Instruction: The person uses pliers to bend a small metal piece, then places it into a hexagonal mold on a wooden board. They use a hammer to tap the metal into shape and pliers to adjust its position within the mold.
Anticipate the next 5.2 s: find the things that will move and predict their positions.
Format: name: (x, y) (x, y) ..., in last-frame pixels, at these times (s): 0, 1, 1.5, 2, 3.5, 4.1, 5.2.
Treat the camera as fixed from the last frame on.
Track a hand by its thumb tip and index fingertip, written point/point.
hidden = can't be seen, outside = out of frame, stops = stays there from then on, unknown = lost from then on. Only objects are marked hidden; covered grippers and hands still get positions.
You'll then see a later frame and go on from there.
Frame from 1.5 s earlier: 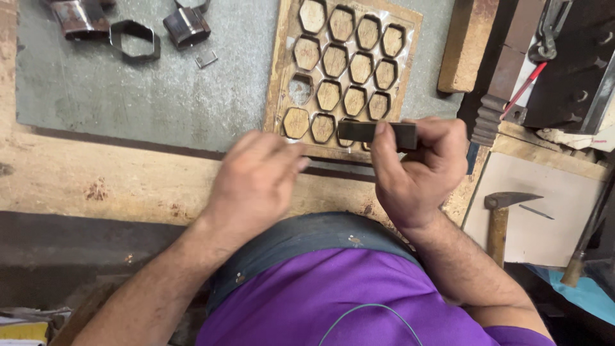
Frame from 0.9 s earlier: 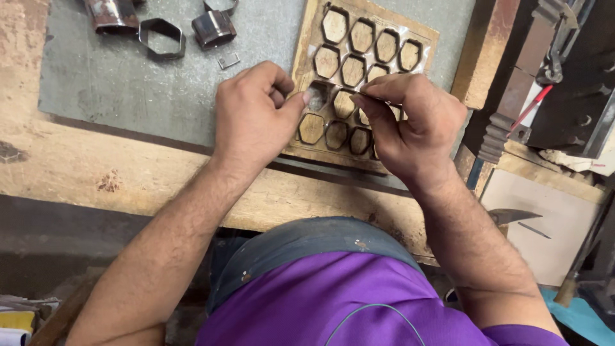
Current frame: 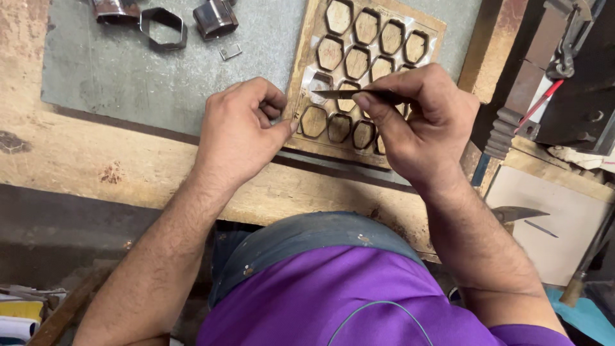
flat dark blue steel strip: (360, 95) (360, 84) (356, 85) (368, 101) (319, 132) (496, 173) (406, 80)
left hand: (291, 124)/(280, 108) (303, 90)/(285, 89) (302, 90)/(286, 94) (300, 106)/(283, 94) (285, 135)/(276, 121) (285, 118)/(276, 103) (346, 149)/(346, 125)
right hand: (362, 92)/(383, 91) (352, 79)/(372, 83) (346, 79)/(363, 84) (362, 98)/(383, 97) (330, 124)/(317, 121) (520, 161)/(531, 163) (405, 74)/(418, 78)

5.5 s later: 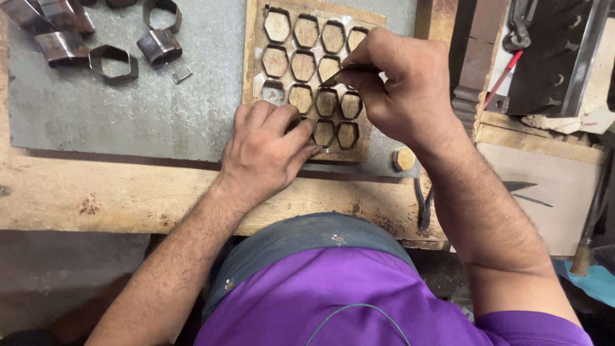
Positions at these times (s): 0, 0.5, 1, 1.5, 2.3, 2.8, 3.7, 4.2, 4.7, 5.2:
flat dark blue steel strip: (348, 73) (354, 75) (342, 76) (345, 94) (473, 159) (391, 96) (466, 122) (440, 129) (402, 98) (402, 98)
left hand: (315, 150)/(310, 127) (314, 153)/(310, 128) (298, 140)/(294, 123) (298, 135)/(292, 123) (253, 129)/(245, 104) (253, 126)/(245, 102) (253, 123)/(245, 100) (255, 120)/(242, 100) (251, 126)/(243, 106) (256, 134)/(245, 109)
right hand: (348, 69)/(360, 70) (360, 62)/(378, 70) (346, 59)/(364, 73) (354, 78)/(372, 91) (504, 154)/(502, 156) (418, 90)/(421, 109) (504, 120)/(506, 123) (493, 132)/(486, 131) (425, 65)/(444, 43) (525, 173)/(535, 168)

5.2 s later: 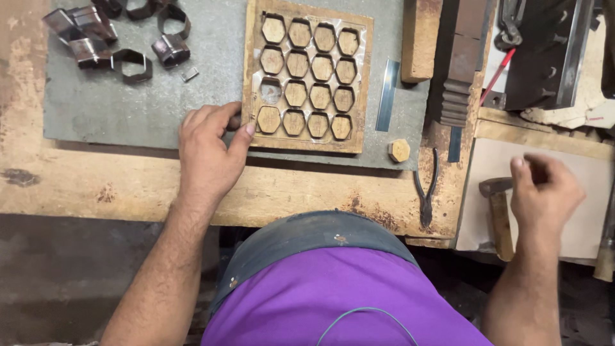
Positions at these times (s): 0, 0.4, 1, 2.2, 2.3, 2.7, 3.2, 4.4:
hammer with wooden handle: (498, 205) (498, 199) (547, 205) (312, 139) (302, 129) (304, 131) (312, 138) (286, 121)
left hand: (249, 128)/(239, 105) (247, 131)/(238, 109) (255, 137)/(244, 115) (249, 127)/(240, 113) (249, 127)/(240, 113) (247, 129)/(238, 114) (249, 131)/(239, 116) (247, 136)/(237, 143)
right hand: (515, 163)/(525, 159) (487, 203)/(506, 204) (515, 223)/(532, 219) (349, 174)/(339, 144) (346, 170)/(330, 134) (351, 170)/(343, 136) (348, 171)/(337, 139) (342, 166)/(329, 126)

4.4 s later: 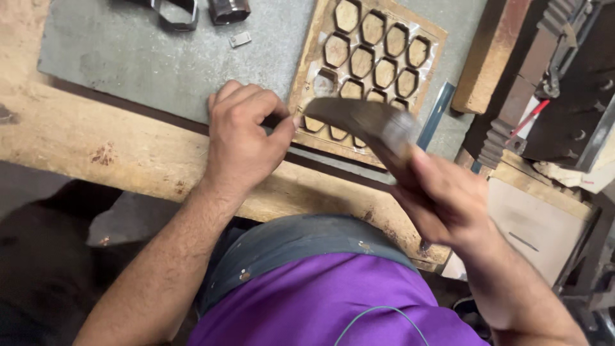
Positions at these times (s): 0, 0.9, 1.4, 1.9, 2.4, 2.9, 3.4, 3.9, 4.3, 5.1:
hammer with wooden handle: (380, 133) (509, 245) (507, 230) (515, 224) stops
dark metal pliers: (426, 244) (426, 244) (426, 244) (471, 247) (419, 103) (325, 23) (308, 19) (316, 18) (337, 31) (286, 29)
left hand: (294, 118)/(282, 123) (298, 123)/(288, 113) (287, 125)/(279, 109) (301, 143)/(301, 134) (311, 161)/(304, 142) (307, 138)/(301, 144) (303, 137)/(300, 147) (302, 144)/(298, 149) (307, 140)/(301, 148) (298, 149)/(297, 151)
right hand: (395, 188)/(421, 152) (480, 265)/(506, 260) (472, 238)/(497, 234) (456, 242)/(458, 239) (451, 152)/(467, 136) (384, 101)/(388, 42) (386, 111)/(386, 40) (391, 92)/(399, 20) (399, 81)/outside (374, 98)/(396, 84)

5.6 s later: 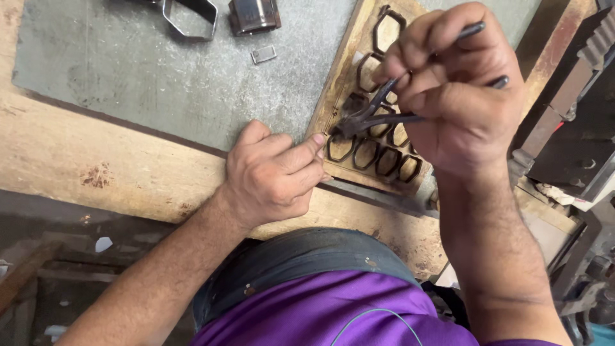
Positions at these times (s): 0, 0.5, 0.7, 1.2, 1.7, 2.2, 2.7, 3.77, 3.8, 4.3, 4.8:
dark metal pliers: (404, 98) (505, 108) (523, 114) (495, 167) (468, 163) (438, 146) (430, 140) (420, 138) (421, 136) (438, 124) (458, 98)
left hand: (318, 153)/(313, 166) (322, 162)/(312, 166) (326, 171)/(316, 162) (336, 198)/(329, 153) (333, 196)/(344, 138) (331, 191)/(338, 134) (331, 192)/(338, 135) (328, 189)/(340, 132) (330, 188)/(339, 129) (318, 173)/(335, 132) (326, 189)/(334, 137)
right hand: (420, 94)/(446, 38) (473, 67)/(498, 25) (577, 84)/outside (527, 174)/(567, 175) (499, 181)/(542, 171) (456, 167)/(504, 151) (447, 165)/(488, 155) (437, 155)/(491, 135) (440, 152)/(489, 130) (445, 117)/(446, 106) (474, 102)/(517, 58)

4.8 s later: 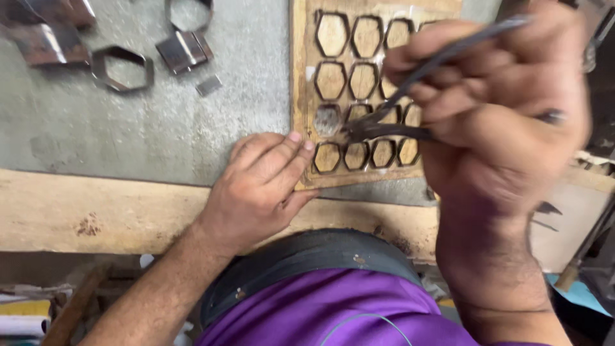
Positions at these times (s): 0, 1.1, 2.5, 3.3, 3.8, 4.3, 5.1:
dark metal pliers: (418, 106) (384, 184) (372, 178) (369, 176) (358, 182) (422, 147) (390, 159)
right hand: (439, 107)/(478, 54) (396, 220)/(452, 209) (393, 221)/(445, 199) (389, 214)/(440, 205) (374, 220)/(409, 238) (476, 162)/(522, 113) (439, 169)/(470, 161)

